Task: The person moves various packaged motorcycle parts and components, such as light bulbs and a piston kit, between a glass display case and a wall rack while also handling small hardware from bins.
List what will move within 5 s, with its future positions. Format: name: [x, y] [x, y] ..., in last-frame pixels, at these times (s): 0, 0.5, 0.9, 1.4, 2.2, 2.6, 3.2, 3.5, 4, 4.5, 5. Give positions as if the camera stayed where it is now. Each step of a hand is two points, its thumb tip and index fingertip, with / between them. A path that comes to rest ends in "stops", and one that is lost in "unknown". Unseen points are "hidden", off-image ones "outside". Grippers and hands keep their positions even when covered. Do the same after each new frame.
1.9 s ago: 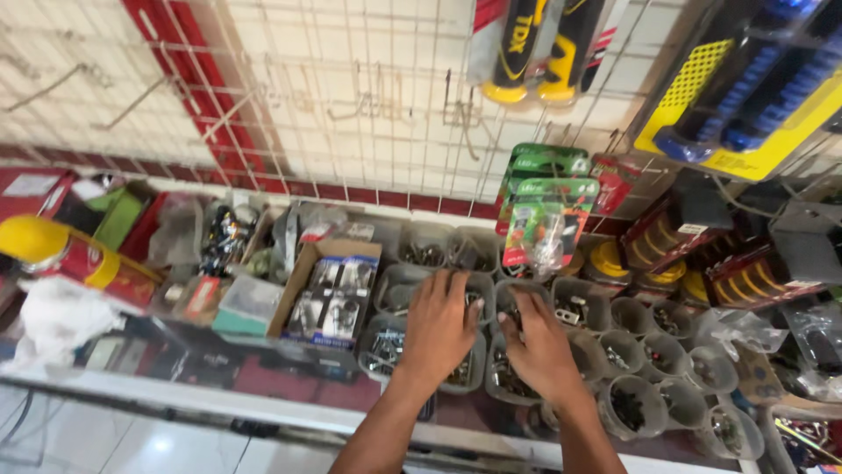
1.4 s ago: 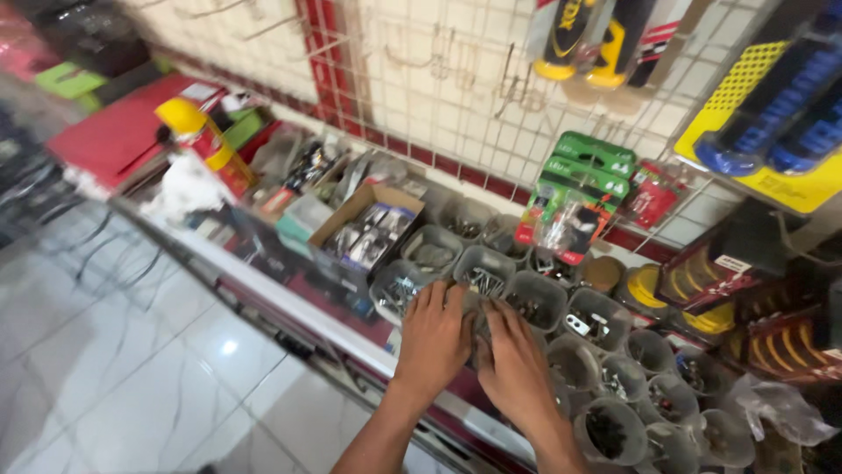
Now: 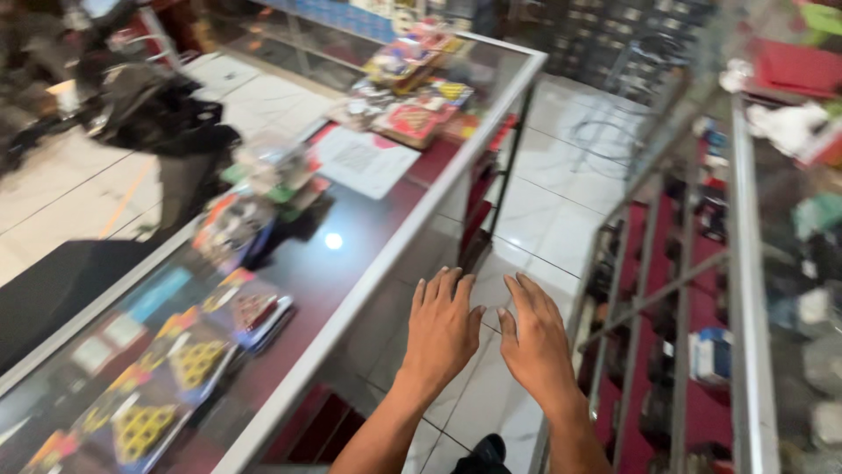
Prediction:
Osram LED bulb blister pack: [234, 226] [234, 226] [234, 226] [213, 218] [217, 206] [274, 230] [389, 243] [461, 261] [571, 306] [718, 332] outside
left hand: [479, 311]/[469, 277] [329, 274]/[308, 245] [264, 227]/[240, 209] [222, 232]/[197, 232] [191, 201]/[156, 193] [222, 197]/[217, 192] [357, 197]/[354, 186] [451, 239]/[449, 236] [569, 292]/[570, 292] [733, 312]/[727, 315] outside
right hand: [502, 310]/[511, 275] [346, 270]/[339, 240] [275, 224]/[267, 210] [216, 216]/[218, 205] [250, 199]/[241, 186] [306, 217]/[297, 205] [387, 218]/[381, 214] [474, 235]/[470, 232] [611, 291]/[607, 285] [783, 328]/[778, 323] outside

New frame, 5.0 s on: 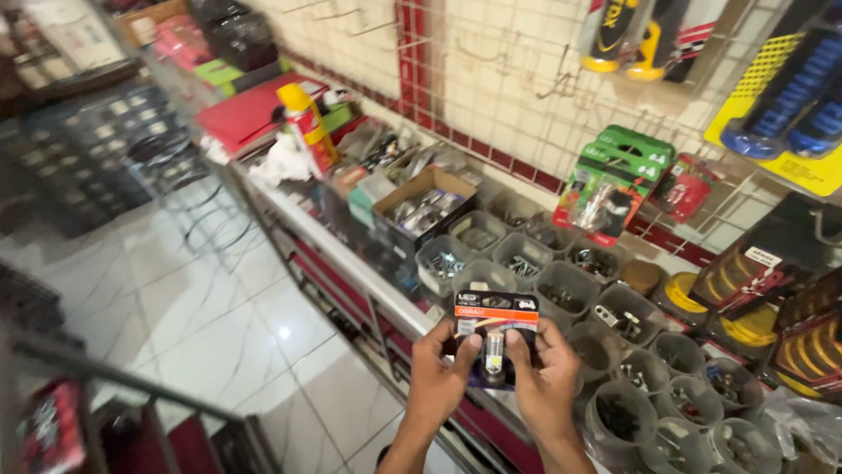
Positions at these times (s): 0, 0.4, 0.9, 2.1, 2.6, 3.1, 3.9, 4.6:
Osram LED bulb blister pack: [495, 340] [469, 253] [493, 159] [550, 104] [545, 101] [542, 101] [542, 104] [538, 122]
left hand: [478, 336]/[481, 331] [475, 225]/[471, 236] [513, 127]/[515, 128] [568, 86]/[554, 72] [566, 90]/[551, 76] [561, 90]/[544, 74] [548, 106]/[531, 87] [451, 232]/[451, 191]
right hand: [510, 331]/[508, 324] [494, 259]/[498, 251] [539, 138]/[546, 132] [556, 135]/[589, 95] [552, 116]/[567, 93] [547, 117]/[565, 93] [533, 136]/[561, 118] [460, 237]/[476, 204]

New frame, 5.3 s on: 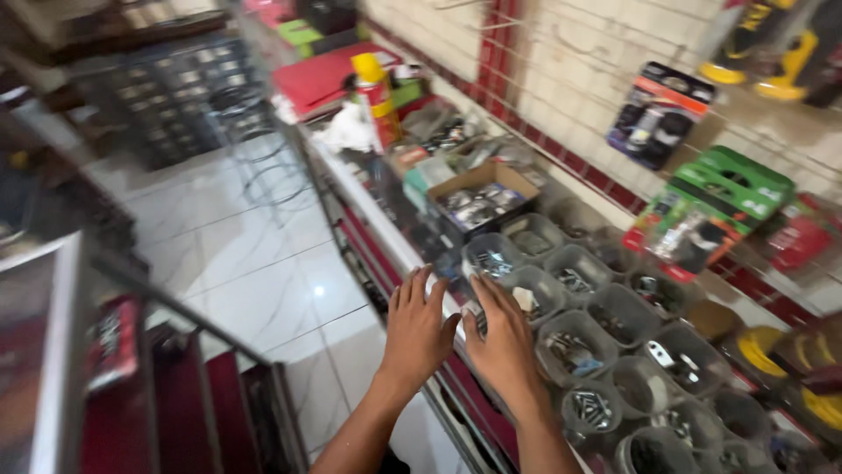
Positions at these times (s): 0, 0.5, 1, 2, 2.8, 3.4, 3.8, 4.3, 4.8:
left hand: [454, 319]/[444, 277] [306, 397]/[275, 368] outside outside unknown
right hand: [468, 308]/[476, 272] [315, 380]/[314, 338] outside outside outside outside outside outside outside

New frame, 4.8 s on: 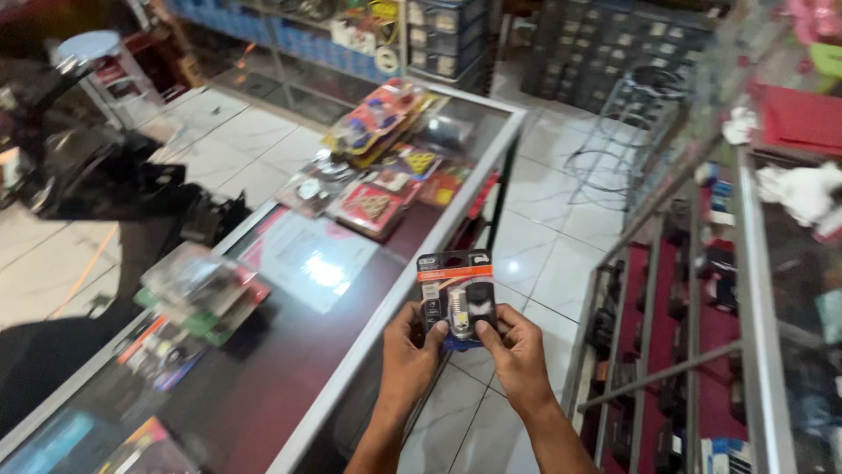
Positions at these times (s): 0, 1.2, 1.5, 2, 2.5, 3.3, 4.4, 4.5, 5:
Osram LED bulb blister pack: [458, 300] outside outside outside outside outside outside stops
left hand: [444, 322]/[443, 314] [841, 346]/[830, 343] outside outside outside outside outside outside outside
right hand: [477, 321]/[470, 312] outside outside outside outside outside outside outside outside

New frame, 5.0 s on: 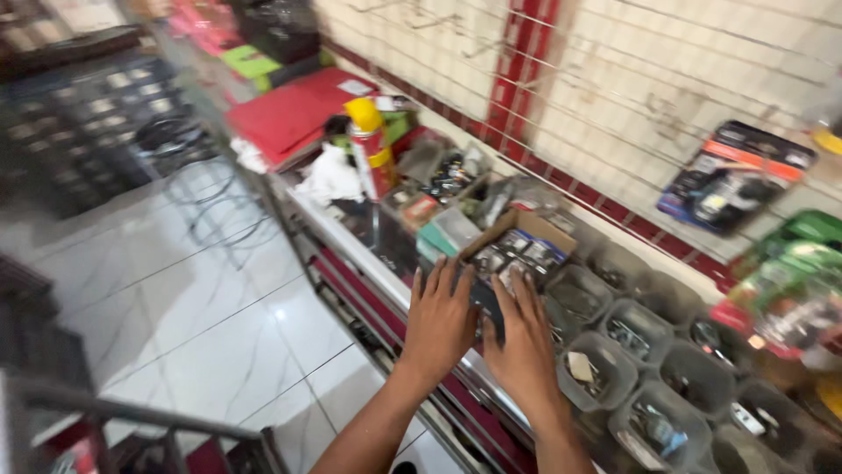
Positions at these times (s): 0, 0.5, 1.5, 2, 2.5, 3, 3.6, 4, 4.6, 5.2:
left hand: [474, 310]/[468, 266] [397, 410]/[368, 377] outside unknown
right hand: [489, 321]/[497, 275] [423, 407]/[411, 359] outside unknown

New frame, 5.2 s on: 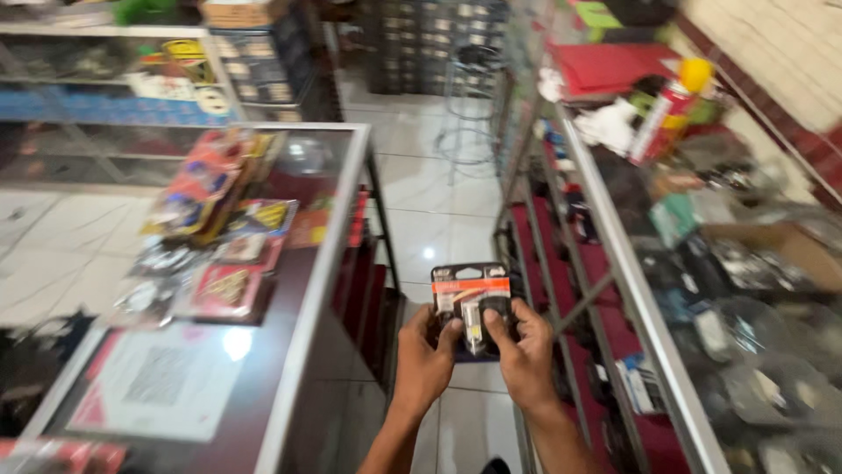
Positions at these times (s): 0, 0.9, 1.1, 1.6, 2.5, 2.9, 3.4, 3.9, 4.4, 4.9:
Osram LED bulb blister pack: [472, 312] [821, 256] outside outside outside outside outside outside outside outside
left hand: [456, 320]/[458, 314] [768, 265]/[773, 260] [818, 263]/[823, 258] outside outside outside outside outside outside outside
right hand: [488, 313]/[483, 314] [816, 280]/[802, 280] outside outside outside outside outside outside outside outside

